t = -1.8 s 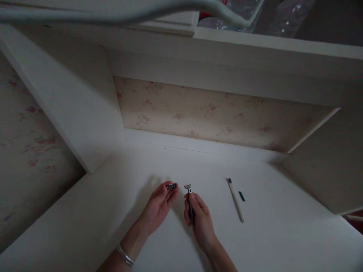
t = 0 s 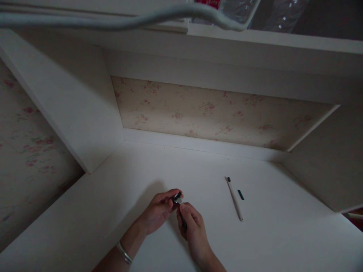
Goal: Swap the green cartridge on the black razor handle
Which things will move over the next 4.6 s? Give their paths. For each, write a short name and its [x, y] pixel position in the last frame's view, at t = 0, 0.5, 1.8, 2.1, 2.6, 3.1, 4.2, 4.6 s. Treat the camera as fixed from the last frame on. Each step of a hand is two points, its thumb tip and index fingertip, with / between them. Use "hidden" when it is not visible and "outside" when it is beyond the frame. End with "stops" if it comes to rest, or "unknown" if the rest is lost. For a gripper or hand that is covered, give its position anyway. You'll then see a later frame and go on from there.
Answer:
black and silver razor handle: [183, 218] [182, 215] [184, 220] [184, 219] [182, 216] [183, 214] [185, 213] [189, 224]
left hand: [172, 203]/[177, 192] [171, 204]/[176, 193] [171, 198]/[176, 191] [172, 201]/[178, 191] [172, 204]/[176, 195] [173, 205]/[175, 197] [173, 204]/[176, 198] [173, 205]/[177, 200]

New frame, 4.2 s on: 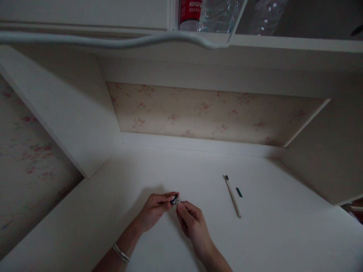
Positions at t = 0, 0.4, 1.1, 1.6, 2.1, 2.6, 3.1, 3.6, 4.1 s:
black and silver razor handle: [182, 213] [186, 223] [183, 222] [178, 221] [177, 223] [176, 224] [177, 225] [177, 224] [179, 229]
green razor cartridge: [175, 199] [175, 200] [176, 199] [174, 202] [174, 203] [172, 205] stops
left hand: [170, 205]/[174, 198] [170, 206]/[175, 200] [171, 201]/[176, 195] [168, 207]/[173, 199] [167, 206]/[172, 200] [166, 210]/[173, 201] stops

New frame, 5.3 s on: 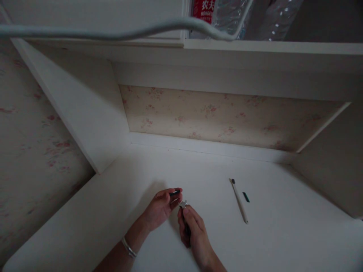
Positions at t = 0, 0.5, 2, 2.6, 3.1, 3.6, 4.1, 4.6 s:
black and silver razor handle: [186, 222] [185, 224] [184, 220] [184, 221] [184, 225] [181, 230] [182, 224] [187, 218]
green razor cartridge: [175, 193] [179, 197] [181, 198] [180, 198] [178, 201] [175, 207] [176, 202] [181, 196]
left hand: [170, 196]/[174, 192] [174, 199]/[178, 194] [175, 202]/[179, 195] [176, 203]/[179, 196] [174, 205]/[179, 198] [168, 210]/[171, 205] [170, 206]/[174, 199] [177, 197]/[179, 192]
right hand: [184, 208]/[181, 221] [182, 207]/[181, 221] [182, 206]/[180, 217] [182, 205]/[180, 216] [183, 206]/[179, 219] [180, 212]/[175, 224] [181, 208]/[173, 214] [186, 201]/[177, 206]

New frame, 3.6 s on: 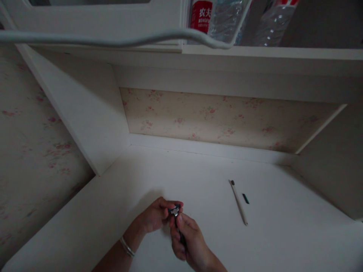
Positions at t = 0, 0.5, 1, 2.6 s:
black and silver razor handle: [180, 232] [181, 226] [186, 220] [231, 190]
green razor cartridge: [174, 209] [175, 204] [181, 197] [225, 181]
left hand: [167, 212]/[171, 207] [170, 208]/[173, 201] [176, 199]/[179, 194] [182, 201]/[183, 196]
right hand: [179, 214]/[174, 226] [181, 210]/[173, 216] [185, 203]/[177, 207] [227, 192]/[228, 193]

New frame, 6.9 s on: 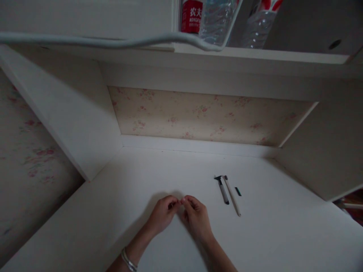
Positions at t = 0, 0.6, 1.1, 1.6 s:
left hand: [181, 202]/[181, 207] [182, 207]/[185, 204] [177, 215]/[185, 212] [176, 216]/[185, 213]
right hand: [183, 197]/[181, 202] [180, 204]/[179, 208] [177, 207]/[173, 216] [177, 207]/[173, 216]

